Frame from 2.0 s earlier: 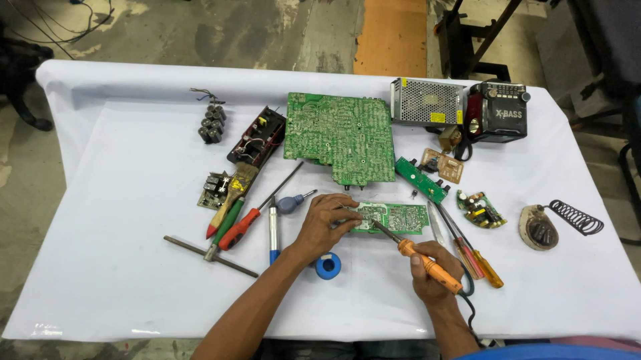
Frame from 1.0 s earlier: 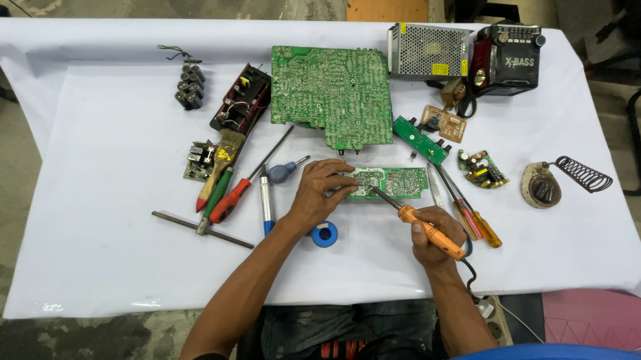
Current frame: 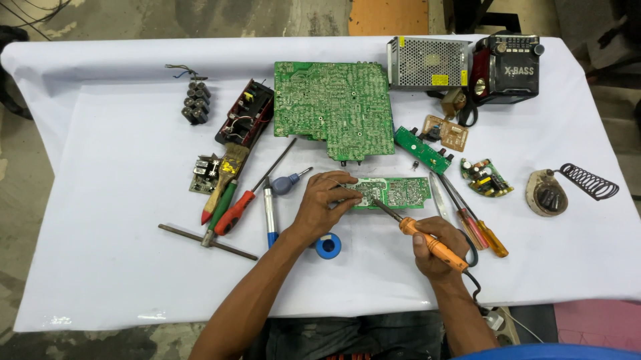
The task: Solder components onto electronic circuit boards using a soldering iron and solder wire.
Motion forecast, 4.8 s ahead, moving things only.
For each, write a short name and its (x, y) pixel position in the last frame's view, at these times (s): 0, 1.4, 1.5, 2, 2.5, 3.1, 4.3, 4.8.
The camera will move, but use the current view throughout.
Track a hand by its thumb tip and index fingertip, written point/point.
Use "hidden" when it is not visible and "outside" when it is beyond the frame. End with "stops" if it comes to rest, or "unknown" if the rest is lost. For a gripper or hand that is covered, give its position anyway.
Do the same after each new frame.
orange-handled soldering iron: (419, 233) (385, 192) (387, 187) (414, 225) stops
thin solder wire: (360, 201) (320, 175) (318, 176) (311, 182) (311, 178) stops
right hand: (415, 233)/(416, 229) (371, 201)/(370, 197) (376, 197)/(374, 191) (414, 235)/(415, 216) (413, 232)/(413, 220) stops

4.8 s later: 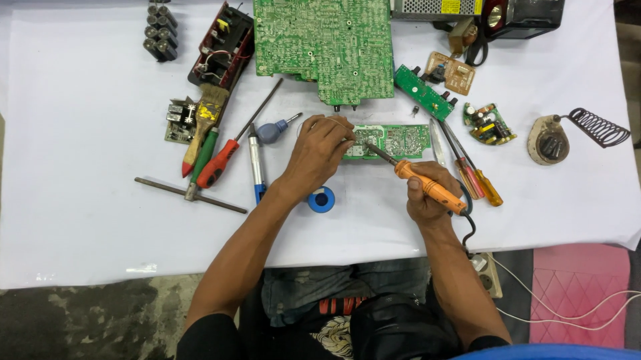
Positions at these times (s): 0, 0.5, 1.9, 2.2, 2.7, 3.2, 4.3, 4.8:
orange-handled soldering iron: (415, 176) (415, 177) (395, 129) (418, 125) (412, 166) (413, 170) stops
thin solder wire: (306, 118) (317, 110) (329, 122) (315, 120) (305, 126) (299, 129) stops
left hand: (353, 141)/(352, 138) (354, 136)/(352, 132) (363, 144)/(366, 141) (356, 135)/(357, 135) (352, 139)/(351, 138) stops
right hand: (414, 176)/(414, 168) (416, 178)/(414, 168) (379, 144)/(387, 138) (397, 145)/(407, 125) (412, 173)/(414, 160) (415, 177)/(415, 165) (420, 179)/(420, 170) (416, 176)/(419, 168)

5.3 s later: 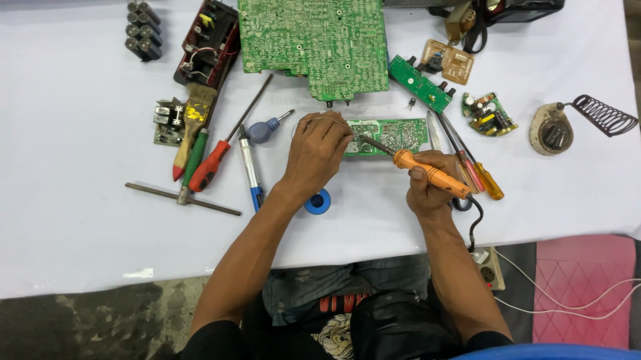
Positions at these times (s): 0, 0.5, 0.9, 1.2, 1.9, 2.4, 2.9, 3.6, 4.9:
orange-handled soldering iron: (415, 165) (416, 165) (403, 167) (410, 165) (412, 164) (413, 162) (412, 163) (413, 164) (419, 150)
right hand: (418, 166)/(419, 160) (421, 168)/(422, 161) (398, 171)/(402, 161) (410, 168)/(412, 158) (412, 165)/(415, 157) (412, 164)/(414, 157) (412, 165)/(414, 157) (412, 164)/(414, 157) (418, 165)/(426, 147)

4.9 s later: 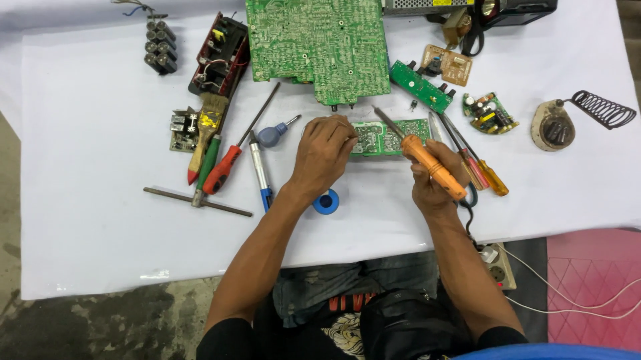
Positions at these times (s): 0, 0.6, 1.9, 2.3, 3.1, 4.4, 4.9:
orange-handled soldering iron: (419, 152) (390, 133) (413, 162) (413, 163) (414, 162) (411, 162) (409, 162)
thin solder wire: hidden (321, 119) (299, 131) (301, 128) hidden (299, 129) hidden
right hand: (418, 166)/(425, 148) (374, 142)/(371, 146) (414, 163)/(411, 152) (413, 163)/(409, 153) (414, 166)/(411, 155) (413, 162)/(409, 153) (410, 162)/(408, 152)

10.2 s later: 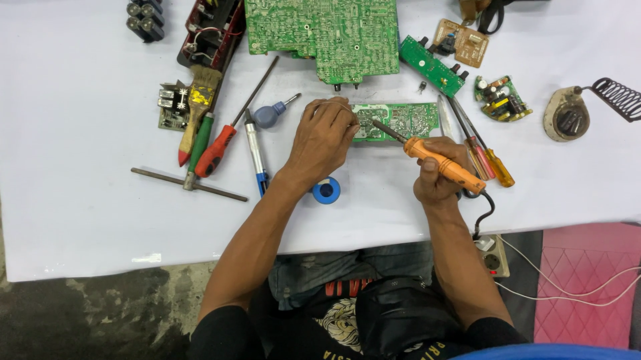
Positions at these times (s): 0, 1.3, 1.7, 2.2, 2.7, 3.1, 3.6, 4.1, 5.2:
orange-handled soldering iron: (427, 155) (384, 139) (405, 129) (425, 153) (421, 147) (423, 149) (429, 149) (414, 149) (415, 151)
thin solder wire: hidden (320, 105) (311, 105) (303, 109) (303, 112) (302, 111) (304, 111) (299, 111) (299, 108)
left hand: (359, 125)/(354, 125) (366, 135)/(368, 130) (362, 125)/(360, 120) (354, 119)/(353, 116) stops
right hand: (427, 159)/(426, 146) (371, 139)/(372, 136) (391, 135)/(402, 124) (417, 154)/(421, 136) (415, 152)/(418, 134) (417, 155)/(416, 134) (431, 151)/(426, 131) (416, 153)/(413, 137) (412, 154)/(409, 136)

